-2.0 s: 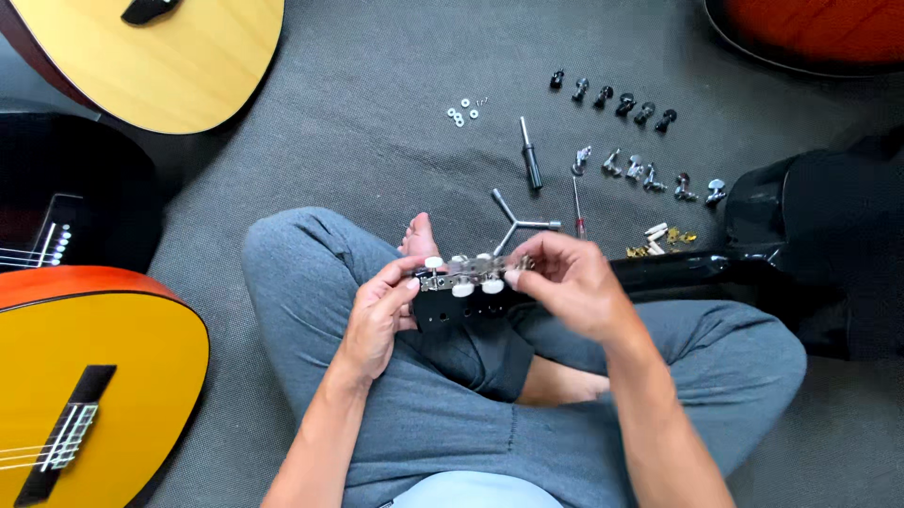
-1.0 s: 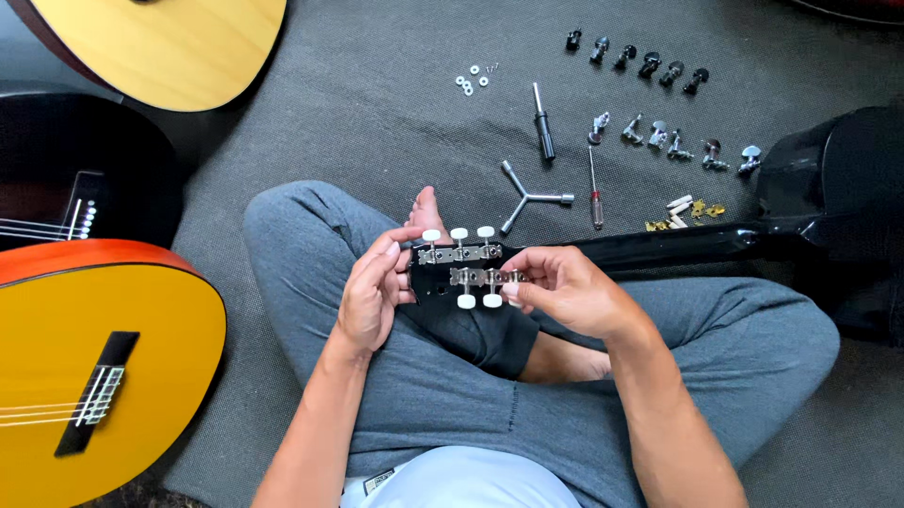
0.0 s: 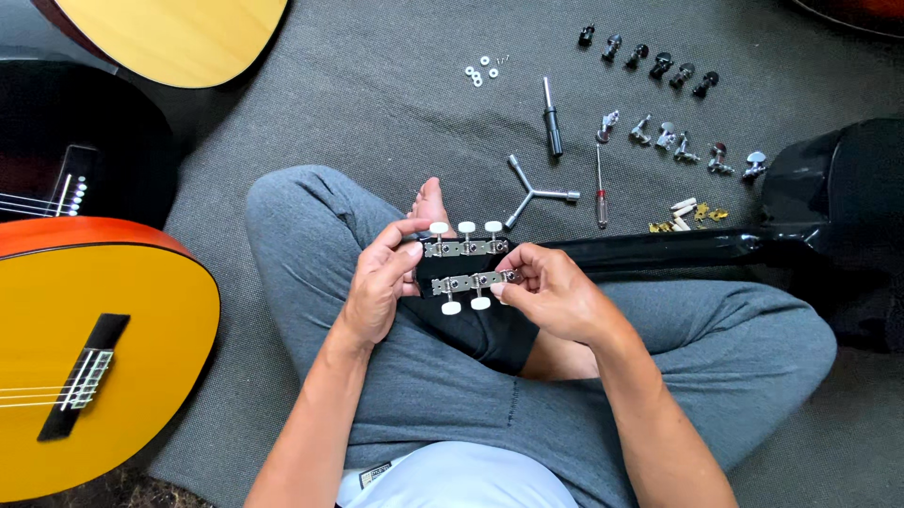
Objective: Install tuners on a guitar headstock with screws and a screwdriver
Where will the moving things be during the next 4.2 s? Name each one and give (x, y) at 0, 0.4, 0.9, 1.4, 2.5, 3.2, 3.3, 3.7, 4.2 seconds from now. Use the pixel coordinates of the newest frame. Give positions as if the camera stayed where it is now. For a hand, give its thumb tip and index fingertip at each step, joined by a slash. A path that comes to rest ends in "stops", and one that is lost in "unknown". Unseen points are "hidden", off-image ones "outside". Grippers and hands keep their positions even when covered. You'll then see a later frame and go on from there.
black guitar: (756, 244) (759, 243) (759, 242) (759, 244) (760, 242) (764, 243) (764, 245) (749, 238) (731, 219)
left hand: (419, 248)/(428, 223) (450, 278)/(435, 219) (449, 276)/(437, 217) (445, 281)/(438, 221) (450, 280)/(437, 229) (461, 284)/(438, 228) (460, 283)/(438, 225) (426, 259)/(433, 226) (406, 242)/(427, 218)
right hand: (500, 290)/(499, 278) (498, 290)/(500, 273) (495, 292)/(501, 271) (501, 300)/(509, 271) (505, 313)/(508, 281) (517, 313)/(521, 272) (536, 284)/(537, 257) (558, 178)/(556, 172) (558, 138)/(558, 136)

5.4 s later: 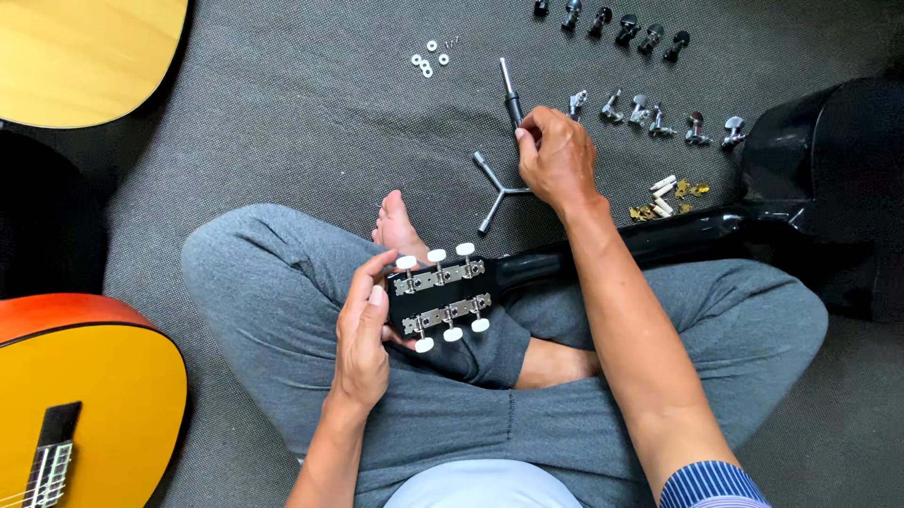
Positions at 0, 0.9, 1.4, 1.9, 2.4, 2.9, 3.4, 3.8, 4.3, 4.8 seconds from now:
black guitar: (737, 222) (740, 221) (738, 221) (739, 221) (720, 211) (681, 183) (687, 194) (715, 230) (753, 230) (747, 227)
three-peg tuner strip with white knobs: (448, 315) (448, 314) (448, 315) (447, 314) (440, 311) (431, 300) (433, 303) (443, 309) (454, 308) (455, 306)
tiny silver screw: hidden hidden hidden hidden hidden (453, 38) (481, 139) (513, 257) (498, 296) (495, 296)
left hand: (377, 291)/(396, 255) (380, 289)/(394, 252) (378, 289)/(392, 252) (377, 290)/(393, 254) (367, 287)/(389, 251) (365, 284)/(384, 246) (382, 287)/(387, 247) (433, 305)/(396, 250) (427, 305)/(403, 245) (425, 303)/(404, 245)
right hand: (524, 133)/(522, 133) (523, 133)/(525, 135) (523, 131)/(524, 133) (528, 127)/(530, 128) (505, 96)/(504, 93) (454, 34)/(452, 32) (467, 42)/(469, 45) (518, 251)/(517, 254) (501, 291)/(499, 295) (501, 292)/(500, 297)

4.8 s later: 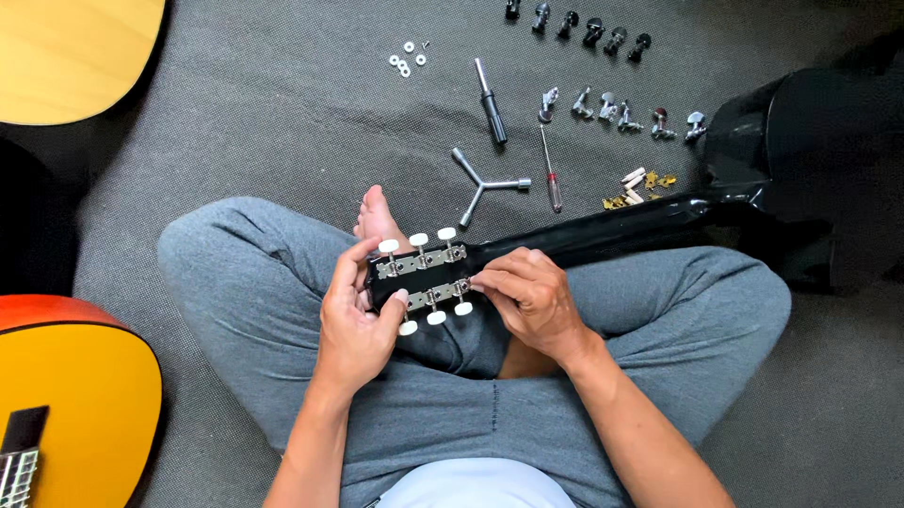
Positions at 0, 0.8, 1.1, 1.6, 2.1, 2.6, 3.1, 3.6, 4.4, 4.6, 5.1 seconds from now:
left hand: (402, 294)/(380, 238) (403, 294)/(380, 238) (410, 295)/(382, 239) (420, 300)/(382, 238) stops
right hand: (476, 279)/(475, 285) (475, 279)/(475, 281) (476, 287)/(475, 284) (476, 284)/(473, 282) (477, 283)/(469, 285) (475, 289)/(468, 288) (475, 288)/(469, 282) (475, 286)/(469, 277) (475, 290)/(471, 274) (506, 260)/(498, 243) (549, 183)/(565, 152)

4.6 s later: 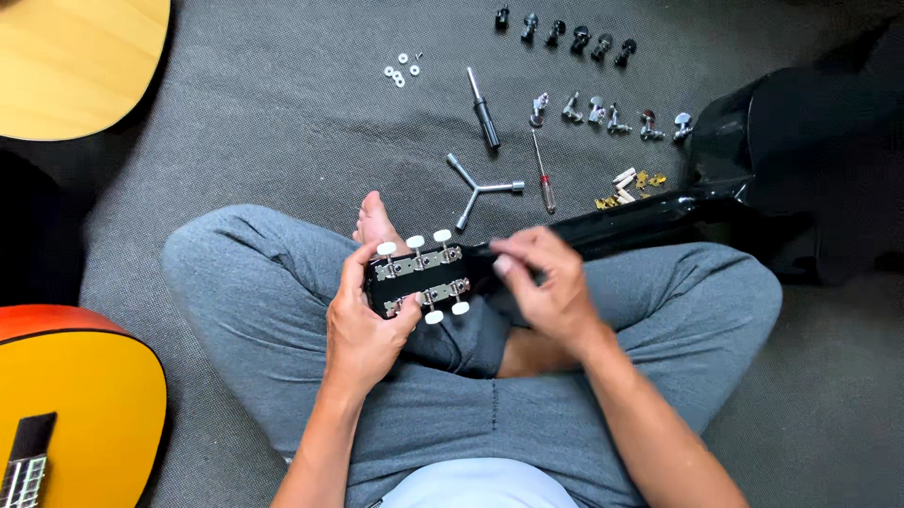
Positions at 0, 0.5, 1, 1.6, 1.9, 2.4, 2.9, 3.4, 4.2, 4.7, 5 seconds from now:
small red-handled screwdriver: (542, 171) (539, 161) (532, 165) (497, 264) (492, 266) (491, 266) (479, 281) stops
right hand: (499, 260)/(491, 243) (542, 186)/(556, 156) (558, 174)/(545, 175) (515, 247)/(511, 260) (511, 249)/(511, 264) (505, 250)/(507, 262) (490, 278)/(492, 287) (502, 284)/(505, 288) (490, 283)/(488, 273) (504, 278)/(504, 280) (509, 291)/(508, 294)

